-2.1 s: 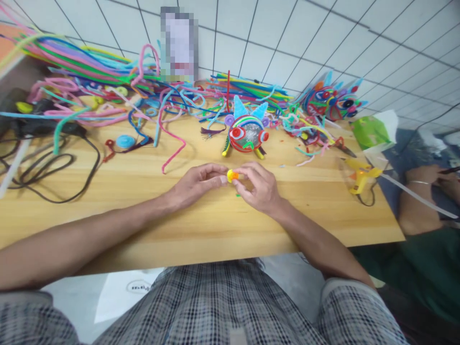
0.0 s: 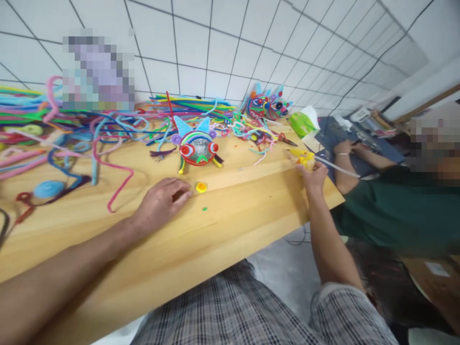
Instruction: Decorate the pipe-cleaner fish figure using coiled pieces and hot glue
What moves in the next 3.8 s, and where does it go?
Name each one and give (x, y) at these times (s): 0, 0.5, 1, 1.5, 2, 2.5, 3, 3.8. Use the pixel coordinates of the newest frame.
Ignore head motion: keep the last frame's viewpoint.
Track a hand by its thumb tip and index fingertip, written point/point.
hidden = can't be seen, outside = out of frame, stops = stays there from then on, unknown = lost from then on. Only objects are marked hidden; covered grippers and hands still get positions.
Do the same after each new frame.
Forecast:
yellow hot glue gun: (301, 149) (301, 138) (230, 160) (230, 162) (228, 168) (229, 165) (225, 166) (216, 169)
left hand: (190, 191)/(191, 192) (189, 187)/(191, 190) (187, 185)/(191, 190) (188, 184)/(191, 191) (185, 183)/(188, 188) (185, 170)/(167, 150) (199, 160)/(170, 123) (201, 160)/(184, 129)

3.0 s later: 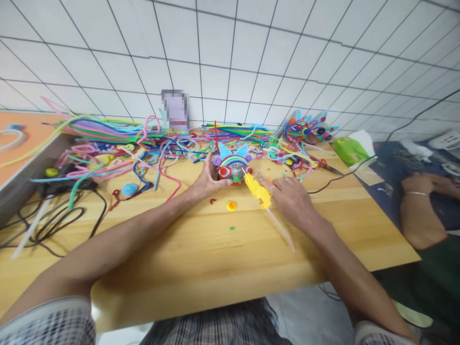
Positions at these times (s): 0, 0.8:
yellow hot glue gun: (257, 190) (246, 190)
left hand: (234, 181)/(214, 146) (235, 181)/(224, 152)

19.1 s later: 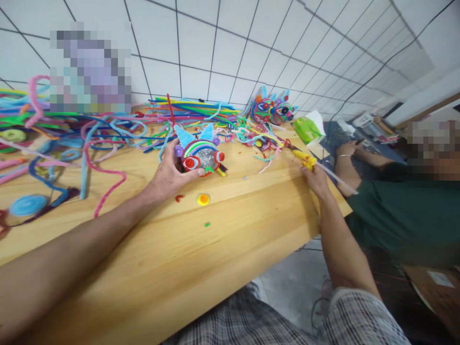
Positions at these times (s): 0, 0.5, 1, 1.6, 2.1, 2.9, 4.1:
yellow and orange pipe-cleaner coil: (203, 199) (203, 199) (203, 199) (202, 201) (212, 161) stops

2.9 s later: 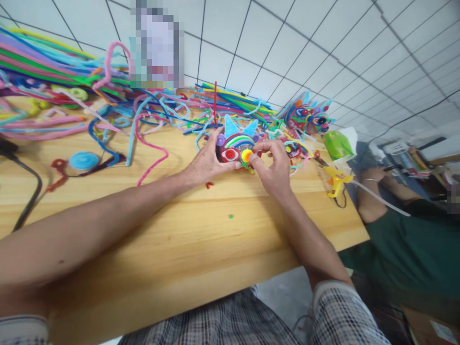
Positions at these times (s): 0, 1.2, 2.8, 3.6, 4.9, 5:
right hand: (251, 154)/(253, 152) (245, 159)/(249, 152) (262, 156)/(264, 147) (248, 163)/(252, 143) stops

